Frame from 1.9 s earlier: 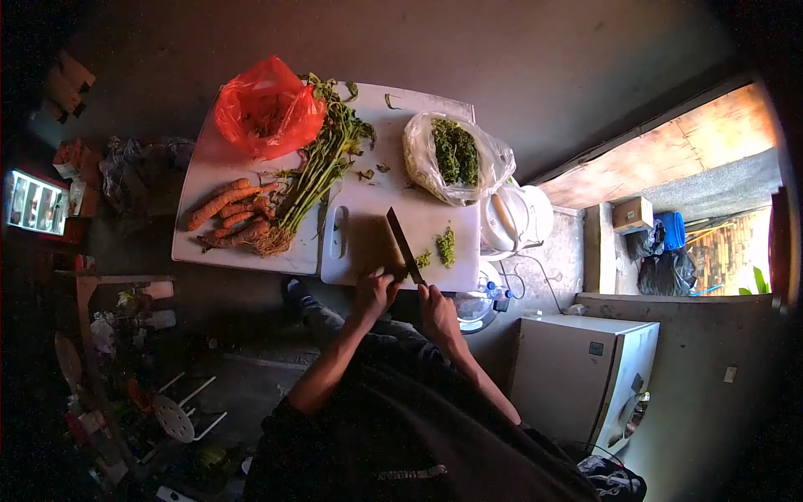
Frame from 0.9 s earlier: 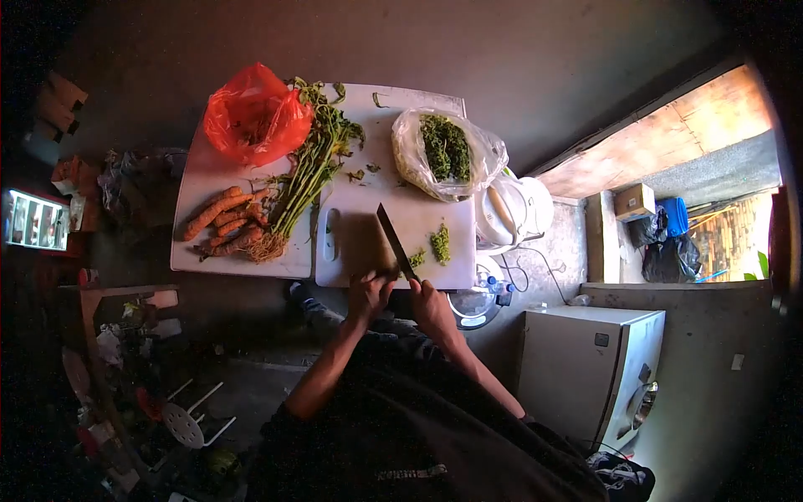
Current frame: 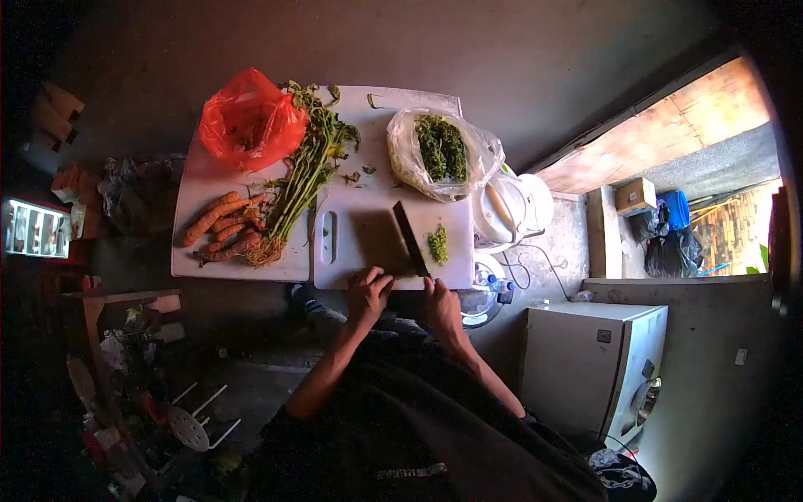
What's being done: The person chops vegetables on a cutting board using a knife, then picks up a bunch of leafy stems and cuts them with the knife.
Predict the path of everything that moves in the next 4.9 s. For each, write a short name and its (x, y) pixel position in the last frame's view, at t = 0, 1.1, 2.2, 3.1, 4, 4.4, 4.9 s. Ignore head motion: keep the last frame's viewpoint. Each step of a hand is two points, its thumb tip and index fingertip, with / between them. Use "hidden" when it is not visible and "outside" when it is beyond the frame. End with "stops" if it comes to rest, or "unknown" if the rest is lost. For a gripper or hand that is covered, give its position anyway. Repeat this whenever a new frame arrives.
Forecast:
cleaver knife: (412, 240) (393, 243) (391, 242) (397, 253) (391, 244) (390, 243) (416, 239)
right hand: (428, 281)/(434, 295) (411, 283)/(419, 296) (407, 285)/(415, 296) (418, 292)/(424, 302) (408, 285)/(416, 296) (407, 285)/(415, 297) (432, 279)/(436, 293)

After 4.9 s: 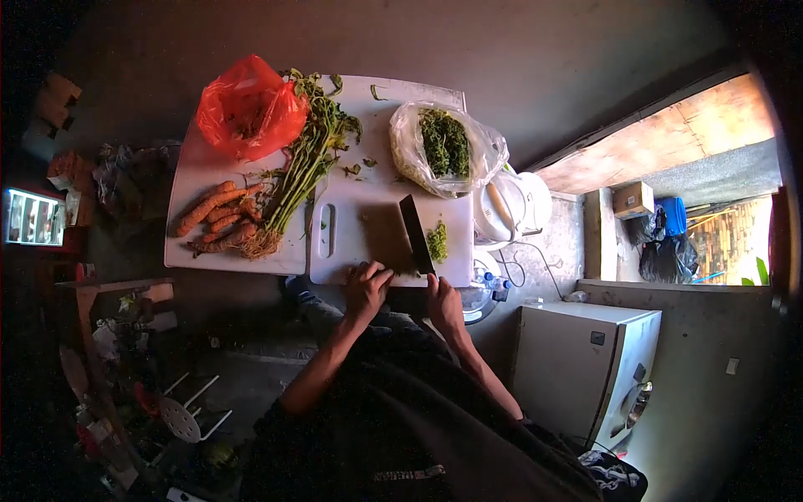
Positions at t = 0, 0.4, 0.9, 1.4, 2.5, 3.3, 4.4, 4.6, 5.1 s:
cleaver knife: (417, 236) (404, 245) (393, 243) (396, 249) (392, 249) (391, 244) (388, 236) (390, 241) (382, 233)
right hand: (432, 278)/(434, 291) (424, 287)/(427, 300) (412, 282)/(418, 293) (417, 291)/(421, 299) (409, 291)/(417, 300) (410, 284)/(415, 293) (408, 275)/(415, 288) (411, 281)/(417, 290) (402, 274)/(410, 282)

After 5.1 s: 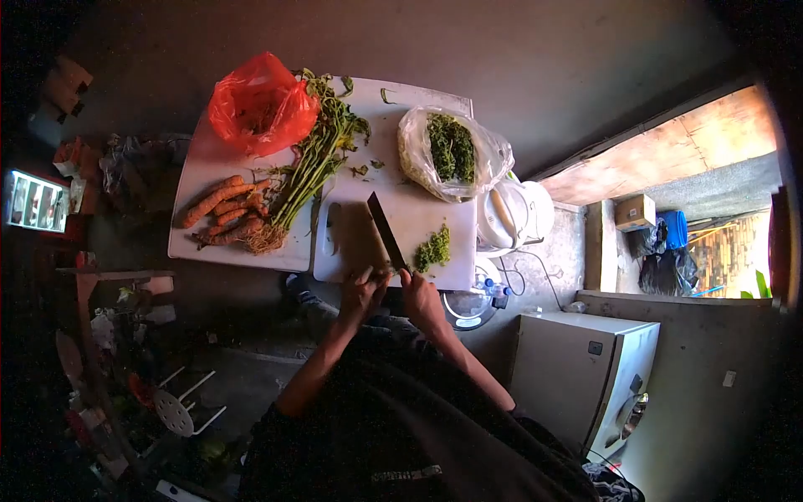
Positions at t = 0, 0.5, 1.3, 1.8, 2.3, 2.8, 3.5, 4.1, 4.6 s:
cleaver knife: (386, 233) (388, 246) (391, 247) (435, 239) (409, 242) (444, 232) (377, 230) (366, 240) (329, 224)
leafy celery stalk with roots: hidden hidden hidden hidden hidden hidden hidden (287, 171) (294, 191)
left hand: (386, 281)/(385, 277) (381, 284)/(379, 279) (384, 286)/(386, 273) (345, 264)/(346, 255) (311, 210)/(312, 198) (304, 211)/(304, 195) (298, 209)/(296, 198) (274, 187)/(271, 182) (282, 238)/(275, 221)
right hand: (405, 275)/(412, 283) (404, 286)/(410, 298) (411, 287)/(414, 298) (441, 280)/(442, 293) (417, 285)/(419, 297) (441, 277)/(439, 290) (369, 276)/(354, 293) (357, 283)/(347, 299) (327, 269)/(321, 286)

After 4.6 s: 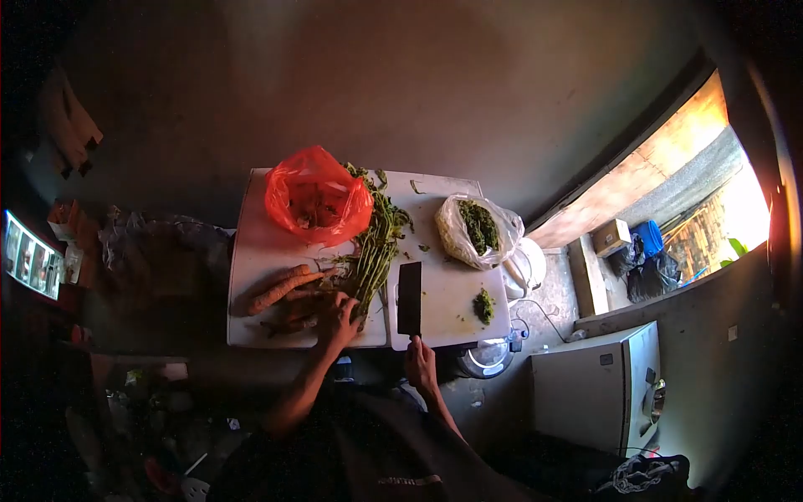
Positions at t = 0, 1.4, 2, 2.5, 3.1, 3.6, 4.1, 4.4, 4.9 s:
cleaver knife: (410, 301) (386, 320) (376, 323) (366, 297) (374, 321) (373, 317) (372, 318) (381, 321) (475, 336)
leafy celery stalk with roots: (369, 276) (365, 265) (372, 255) (402, 251) (476, 152) (480, 98) outside (440, 117) (426, 283)
left hand: (361, 319)/(354, 304) (349, 296)/(341, 294) (363, 292)/(355, 290) (412, 291)/(416, 293) (495, 168)/(496, 174) (501, 82)/(504, 80) outside (456, 166)/(454, 159) (438, 335)/(430, 319)
right hand: (417, 337)/(409, 353) (411, 351)/(407, 371) (396, 344)/(395, 364) (394, 343)/(390, 359) (393, 342)/(390, 358) (391, 343)/(389, 358) (390, 343)/(388, 355) (406, 350)/(400, 368) (483, 365)/(473, 385)

